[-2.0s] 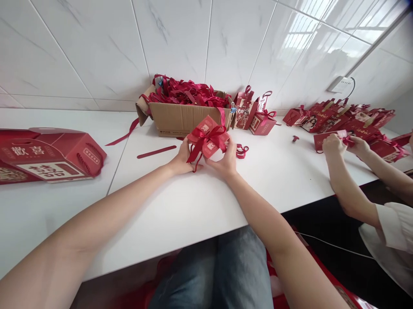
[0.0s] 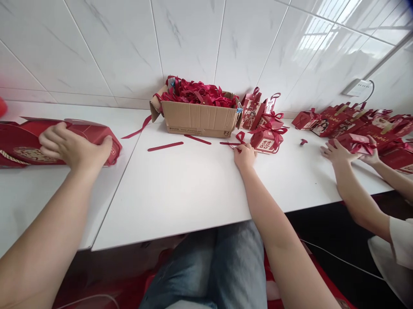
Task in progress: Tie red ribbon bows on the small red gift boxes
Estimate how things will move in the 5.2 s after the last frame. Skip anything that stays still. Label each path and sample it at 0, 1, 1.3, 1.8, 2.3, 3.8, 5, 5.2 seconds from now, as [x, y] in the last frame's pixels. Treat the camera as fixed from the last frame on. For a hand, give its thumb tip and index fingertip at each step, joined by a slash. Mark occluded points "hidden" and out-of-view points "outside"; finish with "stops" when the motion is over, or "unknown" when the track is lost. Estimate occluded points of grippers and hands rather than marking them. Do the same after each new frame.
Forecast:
small red gift box with cord handle: [90, 143] [168, 154] [189, 172] stops
red satin ribbon: [240, 139] [217, 153] [210, 148] [201, 138] [201, 143] [199, 153] stops
left hand: [112, 141]/[63, 124] [163, 171]/[140, 123] [183, 193]/[171, 147] [182, 194]/[177, 151] stops
right hand: [237, 149]/[234, 149] [209, 157]/[209, 159] [216, 146]/[219, 151] [224, 146]/[230, 153] [222, 152]/[230, 155] [211, 160]/[225, 163] [209, 157]/[220, 165] [207, 157]/[216, 165]

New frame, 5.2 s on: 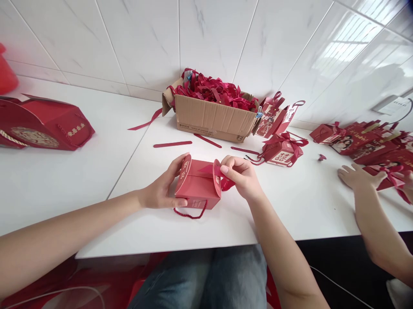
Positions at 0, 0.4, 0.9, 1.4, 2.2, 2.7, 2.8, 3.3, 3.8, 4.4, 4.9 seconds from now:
small red gift box with cord handle: [198, 183] [198, 184] [199, 194] [202, 199] [201, 201] stops
red satin ribbon: [225, 178] [222, 178] [215, 182] [219, 190] [215, 187] [216, 189] [215, 189] [216, 189] [215, 189] [214, 191] [213, 187]
left hand: [186, 205]/[190, 155] [186, 206]/[190, 155] [183, 219]/[196, 162] [184, 201]/[196, 168] [180, 186]/[179, 194] [182, 189]/[180, 194] [183, 189]/[180, 195] [182, 189]/[180, 195] [183, 189]/[181, 195] [181, 202]/[195, 171] [180, 184]/[195, 171]
right hand: [222, 167]/[230, 177] [220, 169]/[222, 174] [216, 184]/[214, 167] [229, 191]/[215, 188] [224, 189]/[208, 177] [220, 184]/[206, 180] [221, 184]/[206, 181] [219, 177]/[207, 180] [230, 175]/[207, 181] [225, 185]/[201, 181] [219, 184]/[208, 171]

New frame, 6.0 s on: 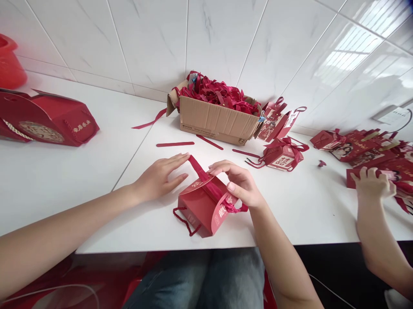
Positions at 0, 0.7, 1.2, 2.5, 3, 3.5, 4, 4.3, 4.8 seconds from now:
small red gift box with cord handle: [205, 205] [205, 208] [207, 207] [202, 180] [202, 181] [201, 180] [190, 182] stops
red satin ribbon: [208, 181] [209, 181] [208, 182] [206, 187] [211, 178] [212, 143] [216, 123] [217, 115] [206, 112]
left hand: [190, 176]/[190, 156] [185, 170]/[184, 153] [179, 164]/[176, 149] [194, 189]/[205, 158] [215, 168]/[214, 163] [222, 121]/[213, 117] [276, 5]/[258, 57] [271, 40]/[284, 54] [265, 20]/[242, 61]
right hand: [226, 187]/[213, 177] [226, 201]/[216, 180] [222, 200]/[218, 188] [211, 171]/[212, 173] [213, 172]/[213, 175] [212, 172]/[212, 176] [203, 175]/[202, 180] [201, 173]/[198, 179] [201, 173]/[198, 179]

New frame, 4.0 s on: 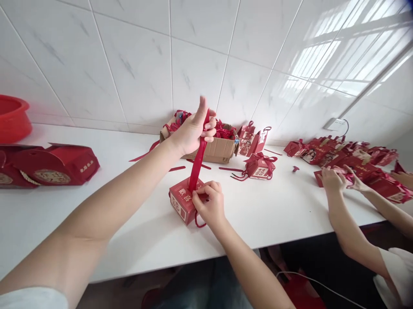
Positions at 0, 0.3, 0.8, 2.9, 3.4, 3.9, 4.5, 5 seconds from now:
small red gift box with cord handle: [187, 200] [185, 199] [186, 197] [187, 197] [186, 197] [189, 197] [194, 183] [194, 183]
red satin ribbon: [200, 154] [200, 149] [192, 149] [193, 148] [194, 150] [196, 150] [194, 146] [194, 144]
left hand: [219, 101]/[218, 118] [222, 112]/[230, 117] [215, 108]/[208, 124] unknown
right hand: [196, 193]/[196, 197] [194, 192]/[192, 197] [194, 191]/[193, 197] [194, 191]/[193, 196] [194, 191]/[193, 196] [195, 189]/[193, 194] [207, 167]/[203, 167] [197, 141]/[195, 150]

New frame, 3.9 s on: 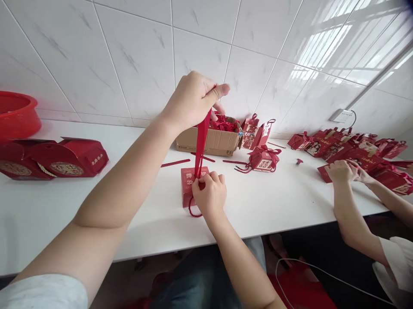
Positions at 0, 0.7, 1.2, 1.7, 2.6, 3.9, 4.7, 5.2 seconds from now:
small red gift box with cord handle: [195, 187] [198, 175] [198, 175] [198, 175] [198, 175] [195, 172] [205, 168] [205, 168]
red satin ribbon: [201, 142] [200, 136] [200, 135] [201, 135] [212, 126] [205, 136] stops
left hand: [228, 89]/[226, 103] [186, 75]/[200, 93] [202, 94]/[205, 105] [202, 98]/[205, 107] [212, 140]/[203, 144] [211, 141]/[206, 144] [215, 139]/[215, 143] unknown
right hand: [200, 180]/[198, 185] [212, 159]/[208, 159] [202, 131]/[200, 141] [199, 137]/[201, 144] [212, 127]/[210, 123] [198, 161]/[205, 162] [209, 147]/[206, 146] [201, 143]/[205, 146]

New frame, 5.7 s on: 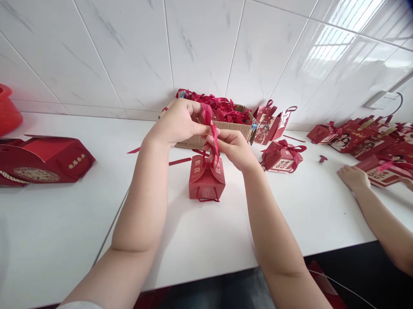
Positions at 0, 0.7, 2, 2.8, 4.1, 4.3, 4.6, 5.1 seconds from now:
red satin ribbon: [211, 133] [211, 162] [215, 147] [212, 168] stops
right hand: [208, 137]/[203, 142] [213, 148]/[211, 146] [229, 149]/[224, 151] [238, 180]/[242, 184] [215, 164]/[214, 164] [214, 163]/[214, 162] [215, 173]/[221, 171] [219, 173]/[224, 173]

